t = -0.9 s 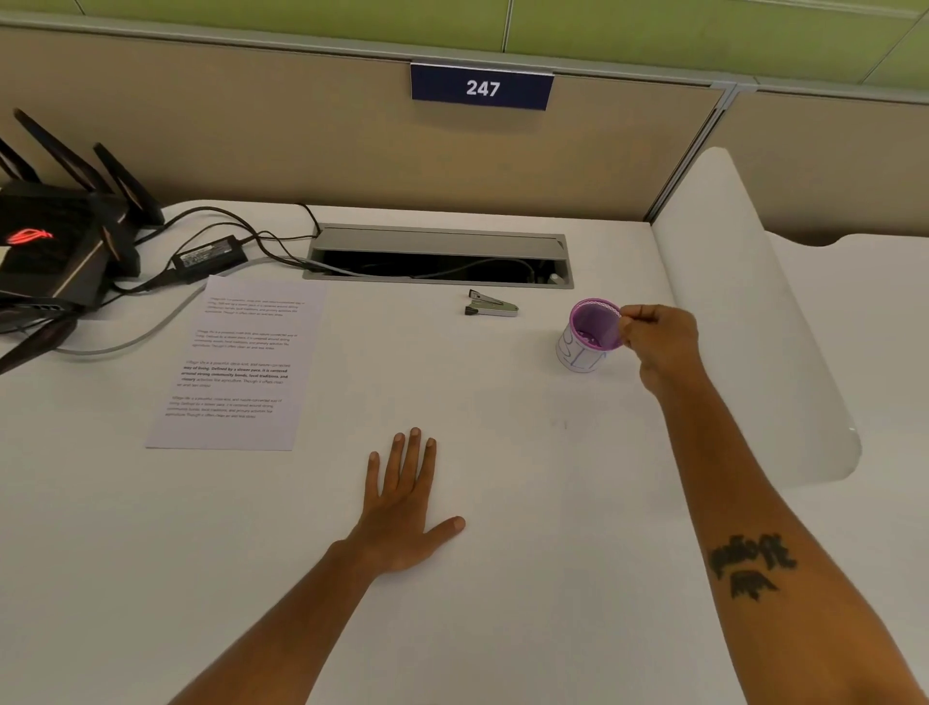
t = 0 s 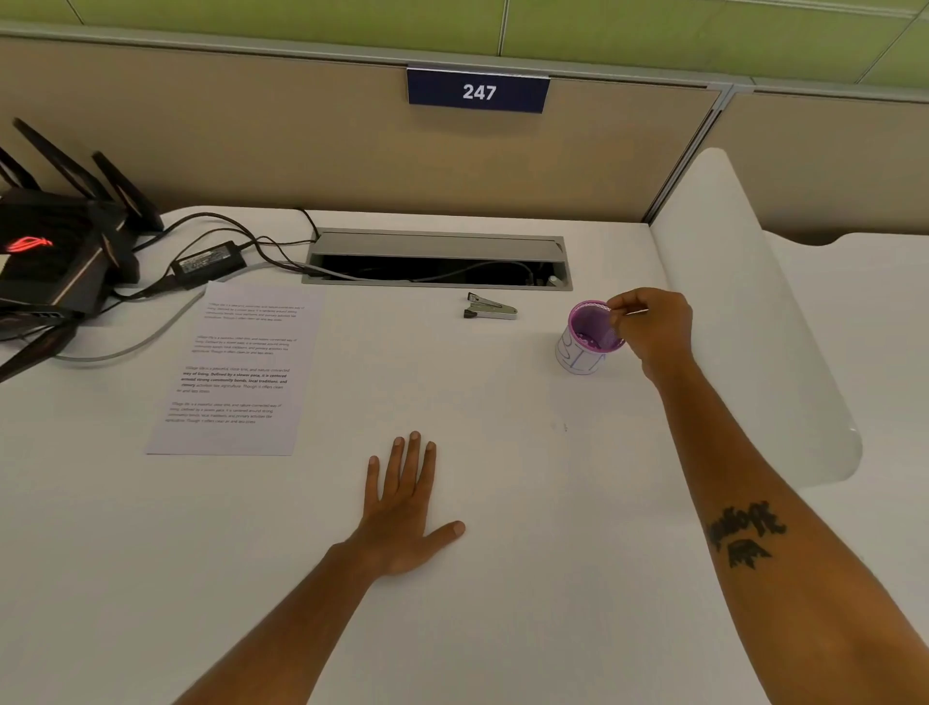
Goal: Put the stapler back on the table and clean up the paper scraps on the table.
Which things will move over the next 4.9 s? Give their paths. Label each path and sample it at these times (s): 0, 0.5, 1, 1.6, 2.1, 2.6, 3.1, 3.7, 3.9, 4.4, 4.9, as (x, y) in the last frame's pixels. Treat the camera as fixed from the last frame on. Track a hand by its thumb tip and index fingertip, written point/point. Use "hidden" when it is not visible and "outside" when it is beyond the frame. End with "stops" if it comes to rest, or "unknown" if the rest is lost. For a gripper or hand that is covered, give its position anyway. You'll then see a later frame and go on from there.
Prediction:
tiny paper scrap: (565, 427) (565, 427) hidden hidden (550, 420) (548, 418) hidden hidden hidden hidden hidden
right hand: (616, 313)/(615, 306) (584, 413)/(589, 399) (546, 454)/(573, 419) (550, 431)/(558, 423) (554, 423)/(555, 422) (562, 431)/(557, 432) (609, 361)/(603, 372) (620, 318)/(613, 326) (620, 315)/(617, 311) (577, 405)/(575, 403) (559, 426)/(559, 426)

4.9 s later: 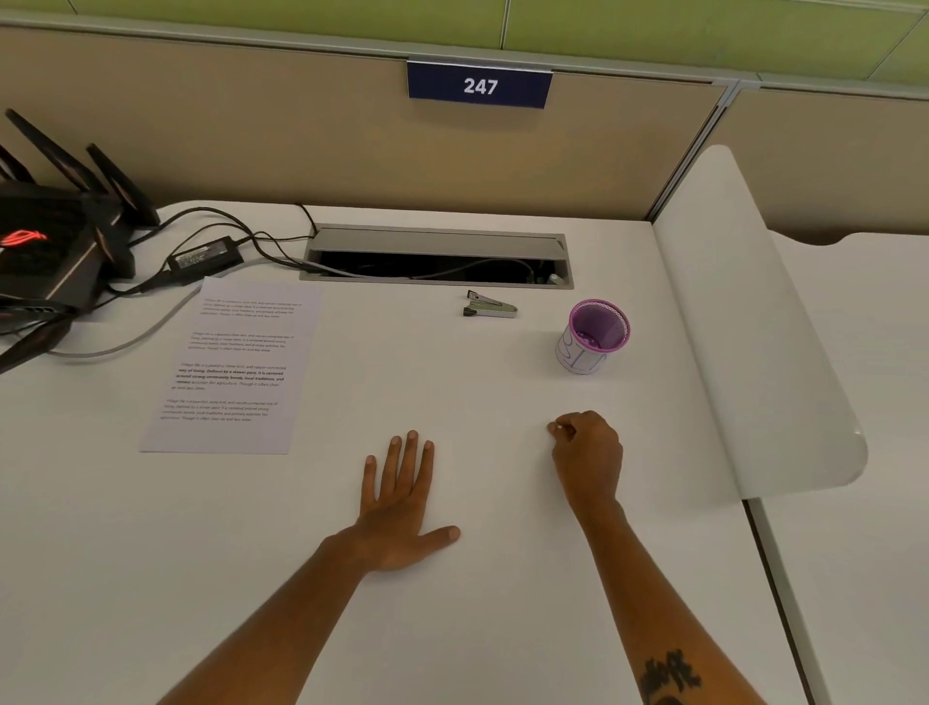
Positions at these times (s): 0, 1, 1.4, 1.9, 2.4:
right hand: (559, 427)/(559, 426) (604, 394)/(592, 385) (611, 325)/(616, 319) (607, 324)/(606, 318) (613, 318)/(609, 314)

